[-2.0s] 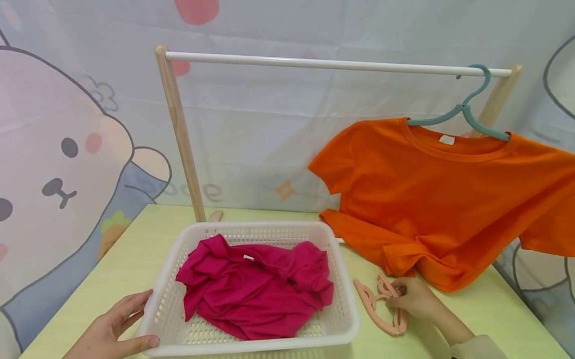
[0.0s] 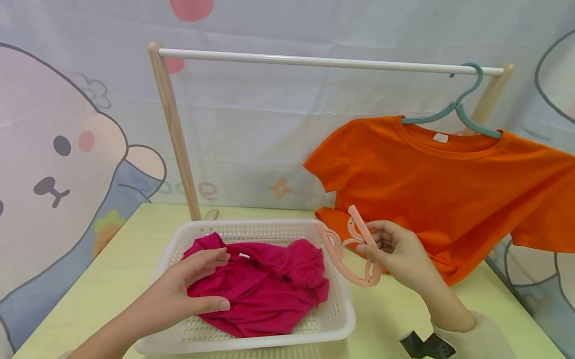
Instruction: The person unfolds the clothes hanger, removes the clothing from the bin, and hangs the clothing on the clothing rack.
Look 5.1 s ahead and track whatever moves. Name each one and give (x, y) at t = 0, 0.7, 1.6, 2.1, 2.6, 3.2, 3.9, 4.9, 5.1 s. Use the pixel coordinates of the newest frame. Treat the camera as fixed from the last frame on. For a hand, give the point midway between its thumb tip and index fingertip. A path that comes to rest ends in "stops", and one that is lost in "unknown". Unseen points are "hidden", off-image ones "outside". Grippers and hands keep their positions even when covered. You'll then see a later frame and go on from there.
peach folding hanger: (365, 275) (332, 283) (313, 300) (311, 307) (309, 322) (307, 330) (293, 313) (273, 282) (273, 277)
left hand: (231, 267) (270, 258) (289, 265) (288, 272) (290, 284) (290, 293) (272, 279) (246, 254) (245, 252)
right hand: (353, 236) (327, 241) (307, 250) (304, 255) (302, 257) (305, 256) (320, 249) (324, 251) (325, 251)

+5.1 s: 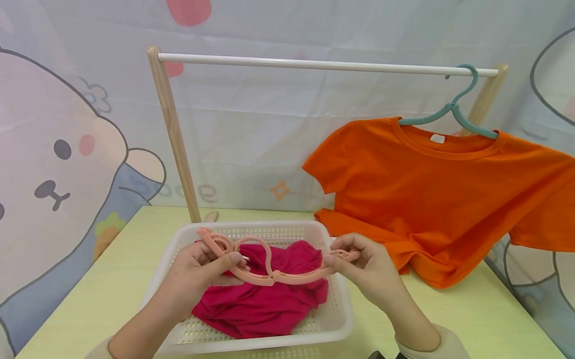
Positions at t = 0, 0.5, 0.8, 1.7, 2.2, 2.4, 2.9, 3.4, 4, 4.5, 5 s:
peach folding hanger: (271, 278) (270, 278) (269, 280) (271, 282) (272, 280) (274, 280) (272, 278) (267, 275) (264, 271) (262, 268) (261, 266)
left hand: (244, 253) (242, 253) (241, 255) (245, 256) (245, 255) (246, 256) (245, 257) (238, 254) (234, 251) (231, 246) (230, 245)
right hand: (323, 252) (322, 253) (320, 260) (314, 268) (316, 263) (320, 255) (332, 245) (345, 239) (353, 236) stops

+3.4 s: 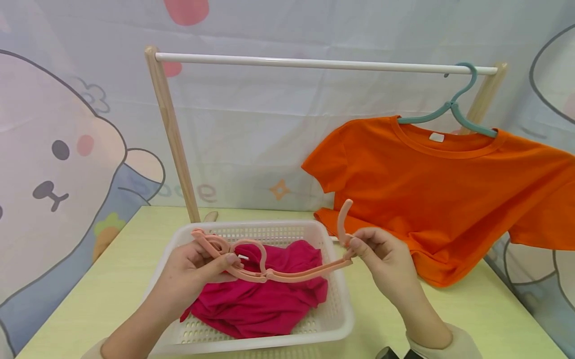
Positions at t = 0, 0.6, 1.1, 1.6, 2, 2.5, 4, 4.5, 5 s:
peach folding hanger: (266, 275) (263, 271) (261, 268) (260, 266) (258, 263) (263, 263) (293, 279) (297, 283) (296, 284)
left hand: (237, 254) (233, 251) (229, 246) (229, 245) (226, 243) (231, 245) (269, 260) (274, 265) (275, 265)
right hand: (344, 239) (352, 235) (352, 231) (354, 231) (353, 232) (360, 225) (306, 255) (295, 277) (294, 282)

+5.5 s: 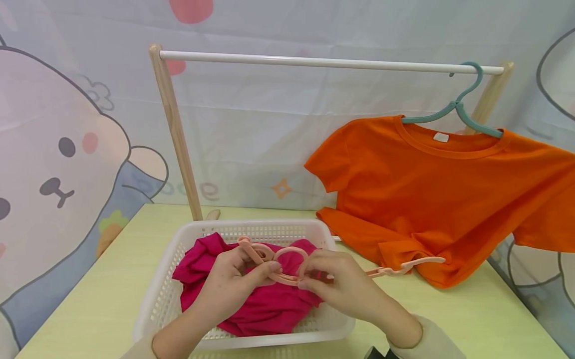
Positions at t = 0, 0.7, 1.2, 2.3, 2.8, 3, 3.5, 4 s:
peach folding hanger: (298, 280) (307, 260) (313, 252) (319, 241) (322, 246) (326, 245) (326, 250) (319, 259)
left hand: (277, 261) (271, 244) (273, 240) (274, 238) (280, 242) (279, 244) (276, 254) (277, 267)
right hand: (297, 277) (304, 260) (311, 249) (315, 240) (318, 242) (322, 242) (321, 249) (317, 259)

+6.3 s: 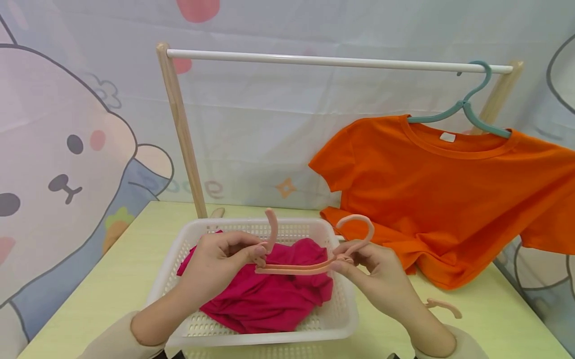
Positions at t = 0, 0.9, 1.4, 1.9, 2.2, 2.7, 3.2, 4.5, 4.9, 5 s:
peach folding hanger: (338, 258) (351, 251) (358, 245) (359, 245) (362, 244) (372, 239) (370, 241) stops
left hand: (266, 246) (253, 237) (253, 234) (254, 231) (255, 226) (249, 212) (231, 200) (223, 230) (224, 239) (223, 241)
right hand: (331, 260) (340, 248) (346, 241) (347, 241) (351, 240) (360, 235) (358, 238) stops

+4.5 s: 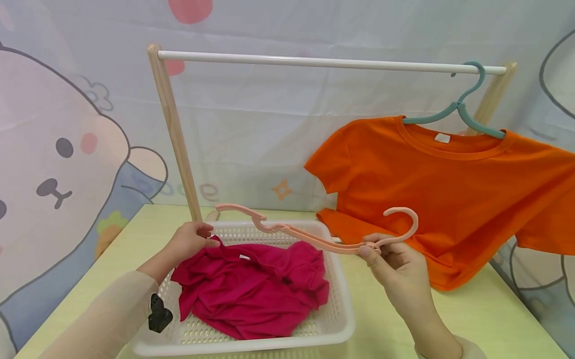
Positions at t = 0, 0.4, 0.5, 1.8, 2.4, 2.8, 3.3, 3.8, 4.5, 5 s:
magenta shirt: (252, 288) (252, 289) (253, 288) (251, 286) (247, 282) (244, 279) (242, 280) (242, 280) (243, 284) (245, 287)
left hand: (219, 233) (219, 242) (218, 244) (218, 236) (221, 224) (223, 216) (220, 220) (220, 220) (228, 234) (238, 239)

